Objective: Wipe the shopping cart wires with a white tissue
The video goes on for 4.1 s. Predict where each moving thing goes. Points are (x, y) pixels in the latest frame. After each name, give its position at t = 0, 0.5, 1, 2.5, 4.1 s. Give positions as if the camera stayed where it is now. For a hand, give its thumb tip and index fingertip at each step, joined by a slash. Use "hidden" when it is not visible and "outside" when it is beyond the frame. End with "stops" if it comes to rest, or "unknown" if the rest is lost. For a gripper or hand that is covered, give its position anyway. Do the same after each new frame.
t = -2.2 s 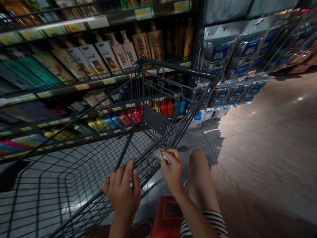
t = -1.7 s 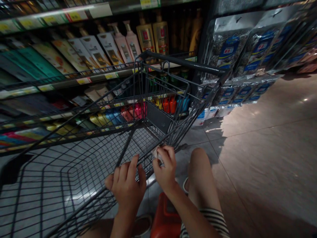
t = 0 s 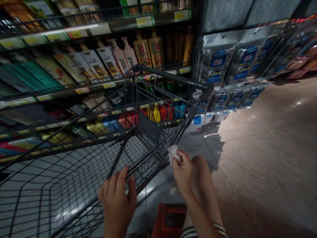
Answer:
white tissue: (173, 153) (172, 146) (168, 155) (181, 141) (177, 156)
left hand: (130, 178)/(129, 168) (147, 163)/(145, 156) (146, 157)/(145, 150) (144, 161)/(142, 155) (147, 158)/(145, 154)
right hand: (175, 159)/(174, 153) (174, 149)/(170, 141) (172, 160)/(168, 155) (186, 142)/(181, 138) (179, 160)/(176, 154)

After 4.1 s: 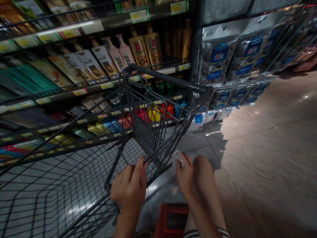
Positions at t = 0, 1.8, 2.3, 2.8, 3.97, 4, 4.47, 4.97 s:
white tissue: (178, 157) hidden hidden (170, 160) (167, 163) (167, 163) (163, 168) (167, 164)
left hand: (144, 163)/(142, 158) (148, 156)/(145, 151) stops

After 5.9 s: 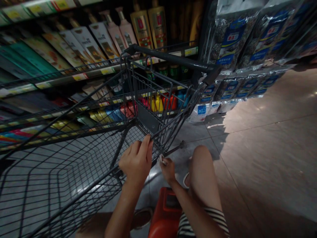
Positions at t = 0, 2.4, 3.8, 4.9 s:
white tissue: (162, 159) (152, 169) (134, 185) (148, 178)
left hand: (150, 143)/(148, 136) (124, 182)/(129, 169) (91, 205)/(93, 203) (93, 204)/(94, 202)
right hand: (161, 158)/(160, 163) (147, 171)/(152, 171) (137, 183)/(132, 185) (147, 176)/(150, 173)

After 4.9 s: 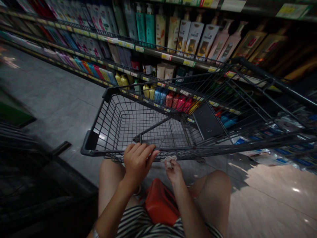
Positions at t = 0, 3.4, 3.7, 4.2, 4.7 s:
white tissue: (170, 162) (163, 163) (171, 165) (173, 163) (181, 160)
right hand: (170, 159)/(173, 159) (163, 158)/(168, 160) (171, 164)/(174, 160) (172, 161)/(175, 161) (181, 158)/(184, 160)

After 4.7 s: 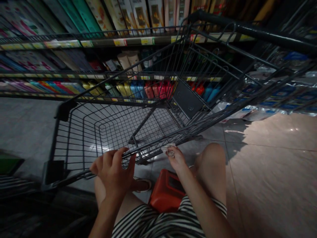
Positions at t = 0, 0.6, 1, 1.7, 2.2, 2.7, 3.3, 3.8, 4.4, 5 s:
white tissue: (169, 150) (205, 130) (186, 133) (199, 121) (171, 136) (219, 124) (203, 131) (184, 142) (202, 135) (189, 139)
left hand: (131, 152)/(126, 149) (147, 149)/(149, 142) (152, 151)/(154, 137) (149, 154)/(153, 141) (149, 154)/(154, 141) (150, 153)/(153, 141) (150, 154)/(154, 139) (148, 154)/(153, 139) (148, 153)/(153, 140) (150, 153)/(153, 138)
right hand: (168, 149)/(172, 148) (203, 132)/(203, 126) (186, 135)/(180, 127) (204, 126)/(199, 114) (175, 141)/(168, 133) (215, 125)/(221, 119) (198, 130)/(196, 130) (185, 144)/(183, 143) (201, 133)/(203, 128) (187, 136)/(189, 136)

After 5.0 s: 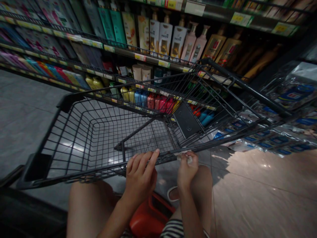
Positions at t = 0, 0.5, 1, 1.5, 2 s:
white tissue: (186, 158) (190, 156) (200, 151) (172, 161) (180, 164)
left hand: (151, 165)/(159, 150) (152, 166)/(159, 149) (150, 166)/(158, 152) (140, 159)/(141, 154) (136, 162)/(138, 157)
right hand: (185, 155)/(186, 155) (187, 153)/(190, 151) (198, 154)/(201, 151) (171, 159)/(168, 157) (183, 167)/(180, 165)

